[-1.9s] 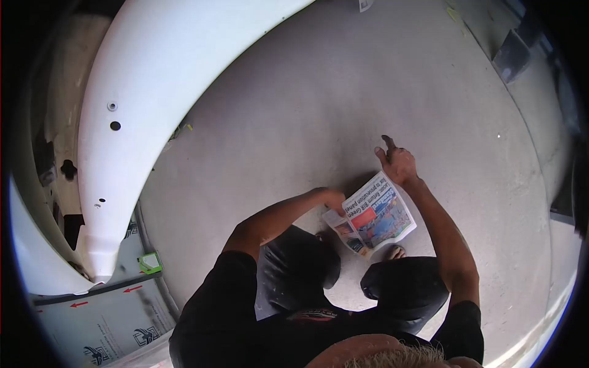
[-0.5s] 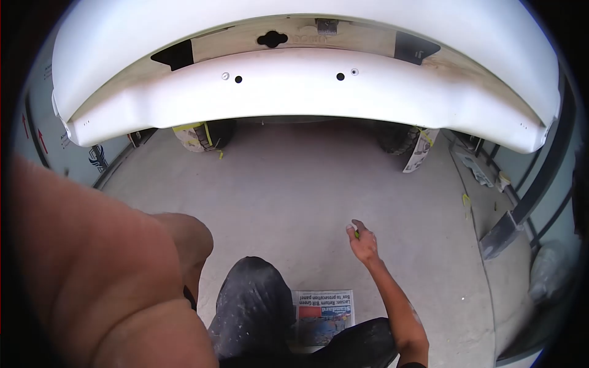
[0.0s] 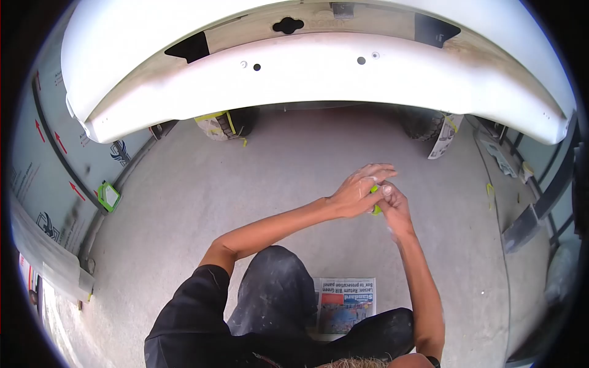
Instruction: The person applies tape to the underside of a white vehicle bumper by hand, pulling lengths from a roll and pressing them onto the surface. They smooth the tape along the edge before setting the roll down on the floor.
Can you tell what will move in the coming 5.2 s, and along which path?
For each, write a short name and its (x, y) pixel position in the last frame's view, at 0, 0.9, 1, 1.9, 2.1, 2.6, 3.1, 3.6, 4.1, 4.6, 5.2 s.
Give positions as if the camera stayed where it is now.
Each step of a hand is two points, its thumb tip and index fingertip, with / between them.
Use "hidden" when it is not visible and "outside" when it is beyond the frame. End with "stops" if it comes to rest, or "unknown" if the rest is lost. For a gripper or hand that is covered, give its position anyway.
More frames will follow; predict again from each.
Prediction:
roll of neon yellow-green tape: (375, 200) (353, 210) (354, 206) (355, 202) (358, 198) (368, 185) (397, 179) (389, 165) (385, 101) (394, 42) (379, 130)
left hand: (391, 185)/(391, 178) (350, 168)/(351, 195) (342, 167)/(347, 192) (339, 164)/(345, 187) (339, 166)/(349, 186) (353, 162)/(366, 179) (383, 198)/(383, 194) (383, 165)/(378, 146) (358, 81)/(352, 79) (327, 20)/(330, 30) (387, 72)/(381, 78)
right hand: (375, 193)/(371, 184) (362, 207)/(352, 211) (363, 206)/(353, 210) (365, 210)/(352, 208) (371, 208)/(358, 201) (375, 195)/(376, 183) (393, 186)/(389, 185) (384, 181)/(385, 171) (379, 114)/(383, 96) (365, 31)/(371, 19) (410, 92)/(403, 90)

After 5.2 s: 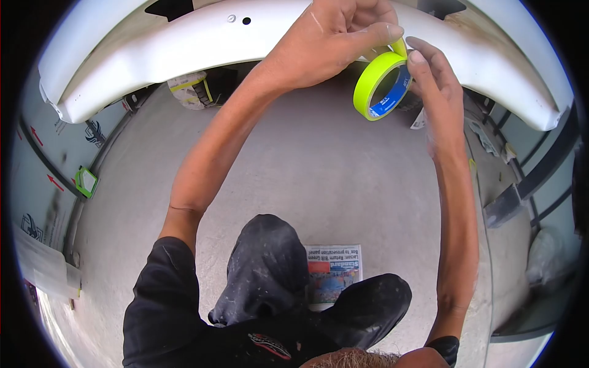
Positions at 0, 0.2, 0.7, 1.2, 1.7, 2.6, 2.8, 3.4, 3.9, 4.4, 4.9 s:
roll of neon yellow-green tape: (382, 86) (399, 112) (419, 26) (435, 61) (402, 57) (418, 3) (420, 1) hidden hidden outside hidden
left hand: (398, 27)/(390, 32) (401, 46)/(396, 41) (350, 24)/(345, 28) (336, 46)/(325, 37) (354, 34)/(342, 30) outside outside outside outside outside outside
right hand: (417, 51)/(405, 51) (420, 64)/(394, 70) (402, 20)/(407, 20) (412, 51)/(418, 51) (388, 47)/(390, 44) outside outside outside outside outside outside

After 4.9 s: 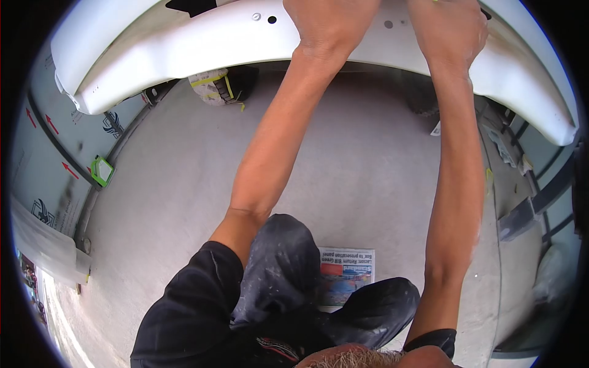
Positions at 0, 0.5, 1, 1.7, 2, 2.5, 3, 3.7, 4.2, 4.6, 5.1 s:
roll of neon yellow-green tape: hidden hidden hidden (456, 113) (444, 116) (460, 113) (418, 70) (449, 31) (442, 4) hidden hidden
left hand: outside outside outside outside outside outside (404, 35)/(390, 25) outside outside outside outside
right hand: outside outside outside (471, 102)/(463, 95) (460, 101)/(452, 96) (475, 101)/(468, 88) (410, 58)/(419, 12) (428, 18)/(427, 6) outside outside outside

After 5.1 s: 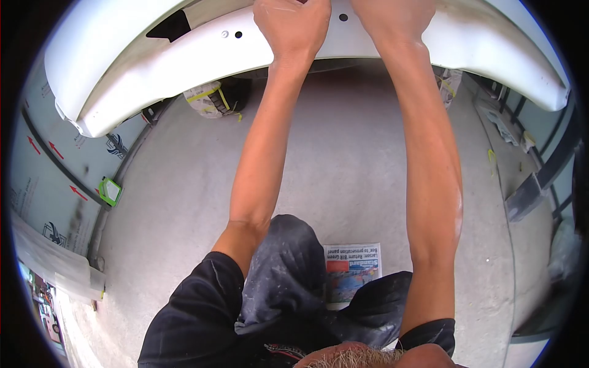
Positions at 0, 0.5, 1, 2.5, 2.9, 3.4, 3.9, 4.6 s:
roll of neon yellow-green tape: hidden hidden (454, 90) (434, 101) (440, 103) (433, 103) (428, 101) (417, 99)
right hand: outside outside (466, 75)/(460, 69) (449, 81)/(441, 77) (454, 82)/(446, 78) (447, 81)/(439, 76) (442, 79)/(435, 74) (431, 78)/(423, 74)

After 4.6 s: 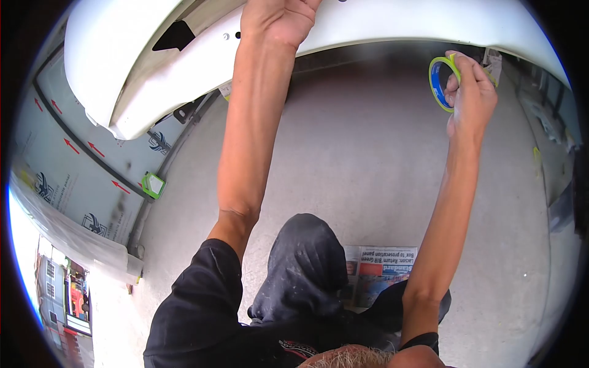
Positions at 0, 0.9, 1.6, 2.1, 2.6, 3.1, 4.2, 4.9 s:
roll of neon yellow-green tape: (445, 84) (392, 75) (374, 59) (374, 55) (379, 97) (343, 78) (307, 30) (316, 36)
left hand: outside (377, 50)/(360, 24) (348, 52)/(339, 36) (342, 34)/(329, 31) outside outside outside outside
right hand: (457, 56)/(448, 52) (393, 71)/(374, 52) (362, 64)/(364, 37) (369, 53)/(371, 67) (390, 57)/(381, 66) (335, 27)/(330, 0) outside outside

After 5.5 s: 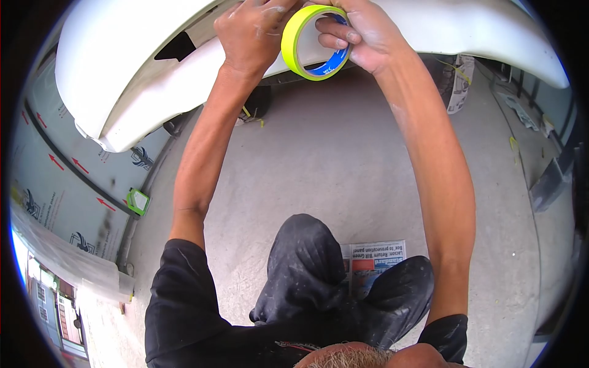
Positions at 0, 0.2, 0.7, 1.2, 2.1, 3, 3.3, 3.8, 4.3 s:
roll of neon yellow-green tape: (317, 42) (318, 47) (319, 52) (318, 55) (373, 211) (338, 58) (329, 56) (346, 127) (371, 198)
left hand: (299, 4)/outside outside outside outside outside outside outside (282, 4)/outside outside
right hand: outside (317, 0)/outside (318, 7)/outside (318, 9)/outside (359, 185)/(353, 173) (327, 11)/outside (322, 2)/outside (346, 97)/(344, 69) (367, 177)/(363, 168)

